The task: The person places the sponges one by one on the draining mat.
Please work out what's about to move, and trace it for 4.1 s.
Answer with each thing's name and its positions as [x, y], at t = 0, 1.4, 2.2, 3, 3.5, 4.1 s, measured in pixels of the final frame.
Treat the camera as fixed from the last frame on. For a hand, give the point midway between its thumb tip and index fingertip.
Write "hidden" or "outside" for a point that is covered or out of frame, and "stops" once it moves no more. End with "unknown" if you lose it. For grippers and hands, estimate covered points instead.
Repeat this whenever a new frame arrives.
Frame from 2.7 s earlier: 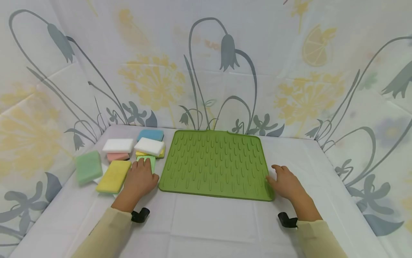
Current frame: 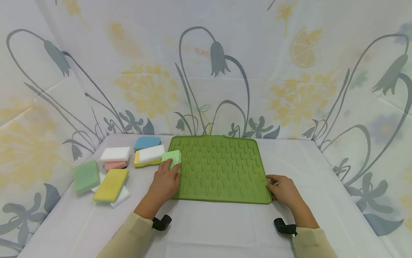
light green speckled sponge: [171, 161] [206, 154] [223, 151] [236, 150] [245, 149] [249, 149]
left hand: [182, 168] [216, 163] [234, 161] [247, 158] [254, 158] [259, 157]

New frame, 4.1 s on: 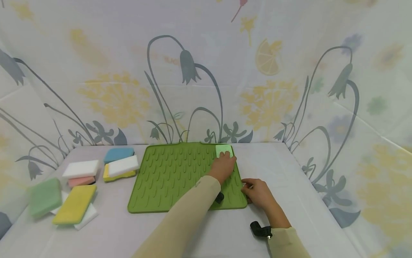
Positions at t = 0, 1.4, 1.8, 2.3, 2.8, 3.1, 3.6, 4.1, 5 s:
left hand: [235, 161] [233, 161] [227, 161] [215, 162] [196, 162] [184, 162] [164, 162] [145, 162] [132, 163]

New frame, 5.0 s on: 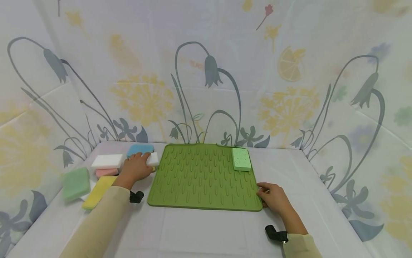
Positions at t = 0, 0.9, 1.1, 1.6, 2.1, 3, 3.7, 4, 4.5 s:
white sponge: [145, 160] [145, 158] [146, 158] [150, 158] [156, 161] [176, 169] [195, 174] [203, 175] [216, 178]
left hand: [153, 159] [150, 157] [151, 156] [155, 155] [160, 159] [180, 165] [199, 169] [207, 171] [220, 174]

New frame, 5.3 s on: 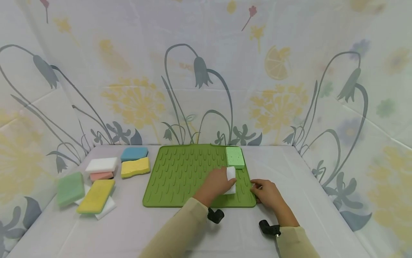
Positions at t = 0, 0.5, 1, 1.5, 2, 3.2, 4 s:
white sponge: [228, 180] [234, 181] [237, 181] stops
left hand: [232, 176] [238, 176] [242, 176] [242, 176] [243, 177] [217, 170] [190, 167]

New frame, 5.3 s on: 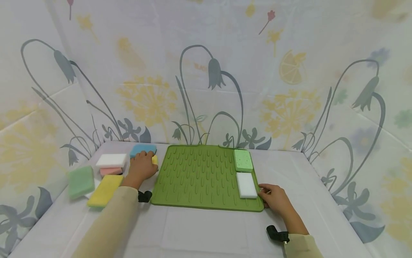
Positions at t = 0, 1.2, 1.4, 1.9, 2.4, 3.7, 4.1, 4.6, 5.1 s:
yellow wavy-edged sponge: [145, 163] [148, 163] [148, 165] [149, 167] [151, 164] [172, 161] [181, 160] [189, 160] [197, 159]
left hand: [157, 159] [154, 162] [153, 163] [153, 163] [155, 159] [175, 160] [185, 159] [193, 160] [201, 159]

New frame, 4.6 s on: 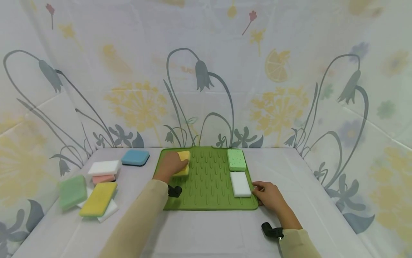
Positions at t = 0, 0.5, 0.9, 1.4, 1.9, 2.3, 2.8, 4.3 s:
yellow wavy-edged sponge: [182, 163] [190, 161] [197, 159] [204, 159] [209, 159] [214, 158] [217, 159] [220, 159]
left hand: [186, 162] [194, 161] [201, 160] [207, 158] [213, 159] [217, 158] [221, 159] [225, 161]

